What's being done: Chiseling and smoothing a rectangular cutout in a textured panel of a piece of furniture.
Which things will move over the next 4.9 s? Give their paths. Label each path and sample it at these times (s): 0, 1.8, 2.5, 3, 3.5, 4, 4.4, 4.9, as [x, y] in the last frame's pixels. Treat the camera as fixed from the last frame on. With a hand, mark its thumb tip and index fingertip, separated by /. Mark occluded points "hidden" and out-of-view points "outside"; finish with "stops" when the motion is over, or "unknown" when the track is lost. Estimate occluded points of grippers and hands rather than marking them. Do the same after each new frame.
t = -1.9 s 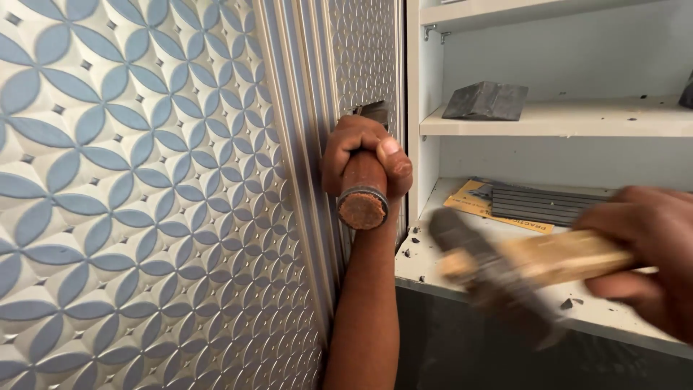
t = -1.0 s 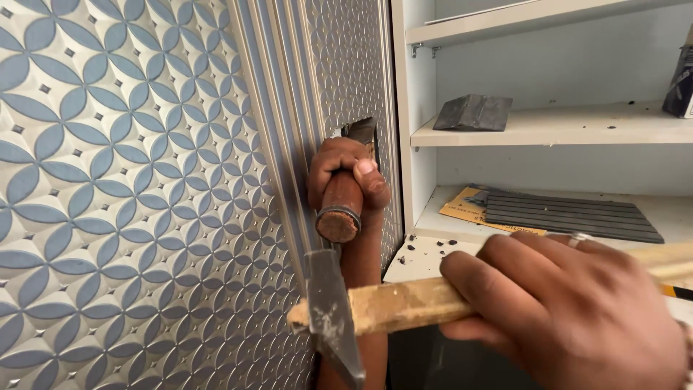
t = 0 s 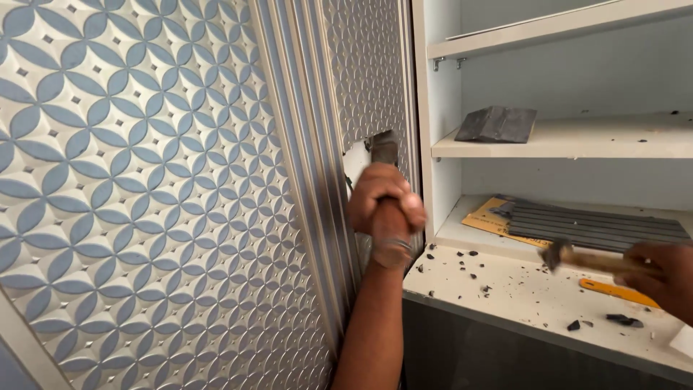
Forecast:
wooden-handled hammer: [612, 264] [597, 273] stops
flat chisel with red-brown handle: [387, 195] hidden hidden [616, 280] [456, 209] [433, 203] [429, 198] [422, 192]
left hand: [418, 200]/[396, 190] [426, 149]/[391, 136] [401, 144]/[405, 144] [436, 156]/[400, 124] [429, 200]/[401, 172] [422, 202]/[405, 172] [431, 204]/[402, 172] [430, 200]/[397, 171]

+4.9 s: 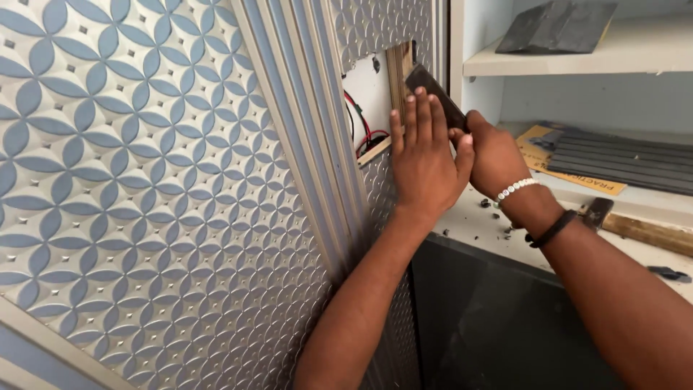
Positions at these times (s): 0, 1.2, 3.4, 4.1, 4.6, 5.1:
flat chisel with red-brown handle: [460, 127] [461, 123] hidden hidden outside outside
left hand: [469, 137]/[431, 98] [467, 135]/[433, 97] [403, 44]/[396, 40] [387, 55]/[383, 64] [411, 12]/[420, 18] [658, 300]/[591, 291]

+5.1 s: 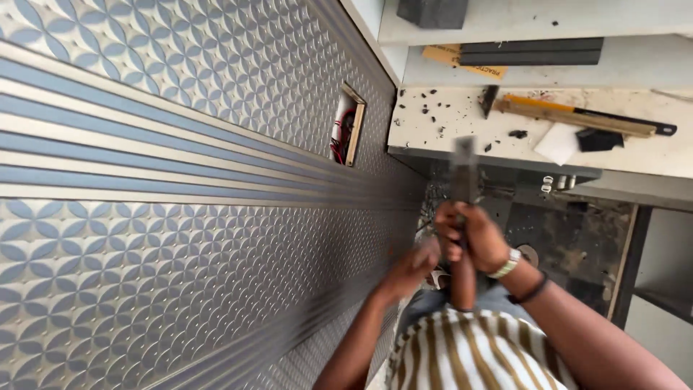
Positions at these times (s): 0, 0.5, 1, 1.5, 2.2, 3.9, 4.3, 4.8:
flat chisel with red-brown handle: [462, 222] [371, 212] [361, 204] [357, 209] [355, 193] [352, 177] [365, 202] [362, 191]
left hand: [435, 256]/[434, 241] [392, 255]/[395, 258] [375, 242]/[386, 239] [375, 240]/[387, 240] [373, 235]/[384, 236] [360, 244]/[363, 248] [379, 245]/[391, 253] [377, 234]/[389, 244]
right hand: [459, 205]/[449, 222] [368, 212]/[359, 207] [364, 204]/[356, 198] [357, 205]/[353, 201] [357, 203]/[352, 201] [365, 208]/[361, 210] [370, 203]/[363, 200] [365, 196]/[359, 193]

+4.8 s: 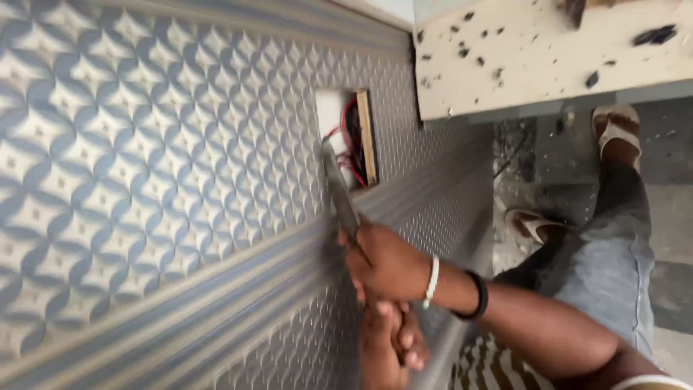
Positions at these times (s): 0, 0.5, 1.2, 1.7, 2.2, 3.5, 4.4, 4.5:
flat chisel with red-brown handle: [354, 233] [363, 233] [372, 242] [369, 229] [370, 212] [375, 256] outside outside
left hand: [383, 297]/[404, 302] [383, 295]/[403, 305] [391, 299]/[413, 307] [390, 296]/[411, 304] [392, 289]/[411, 298] [393, 286]/[405, 282] [372, 87]/[372, 76] [380, 106]/[373, 95]
right hand: [356, 249]/[347, 242] [362, 249]/[354, 246] [364, 252]/[360, 246] [369, 248]/[359, 245] [357, 229]/[367, 254] [371, 256]/[371, 263] outside outside

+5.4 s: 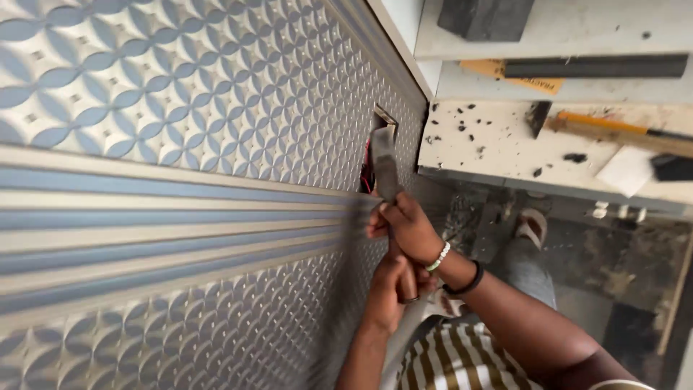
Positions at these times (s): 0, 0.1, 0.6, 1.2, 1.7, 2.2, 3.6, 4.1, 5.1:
flat chisel with red-brown handle: [391, 208] [382, 210] [367, 214] [367, 218] [367, 214] [365, 210] [495, 223] outside [479, 103]
left hand: [404, 255]/[420, 255] [388, 249]/[406, 259] [371, 249]/[389, 262] [368, 251]/[390, 266] [367, 255]/[383, 244] [363, 249]/[387, 257] [416, 222]/[417, 222] [422, 72]/[377, 85] [464, 95]/[472, 86]
right hand: [386, 204]/[378, 198] [378, 207]/[371, 202] [361, 225]/[358, 226] [360, 226]/[357, 226] [362, 225]/[361, 231] [360, 222]/[358, 224] [478, 245]/[471, 233] outside [485, 112]/[473, 99]

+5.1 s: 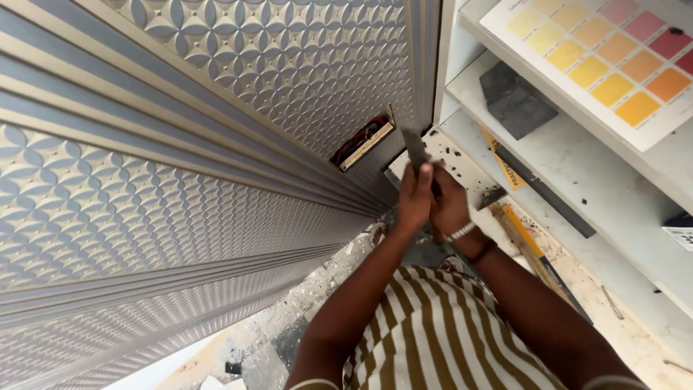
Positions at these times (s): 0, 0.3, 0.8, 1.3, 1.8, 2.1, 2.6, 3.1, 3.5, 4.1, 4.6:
flat chisel with red-brown handle: [427, 177] [414, 158] [419, 159] [418, 158] [468, 184] [498, 218] [486, 244] [510, 278] [520, 308] [520, 308] [509, 287]
left hand: [422, 165]/[434, 162] [419, 150]/[421, 145] [424, 148]/[424, 150] [424, 148]/[423, 151] [379, 149]/[380, 141] [360, 154]/[367, 139] [393, 136]/[406, 129] [519, 227]/[515, 219] [547, 256]/[535, 252] [545, 237]/[532, 241] [473, 132]/[478, 110]
right hand: [424, 185]/[427, 171] [410, 172]/[415, 153] [412, 172]/[416, 152] [415, 170]/[415, 156] [461, 187]/[456, 183] [491, 212]/[490, 216] [487, 247]/[485, 242] [525, 294]/[520, 284] [529, 323]/[526, 311] [526, 320]/[522, 311] [499, 296]/[508, 280]

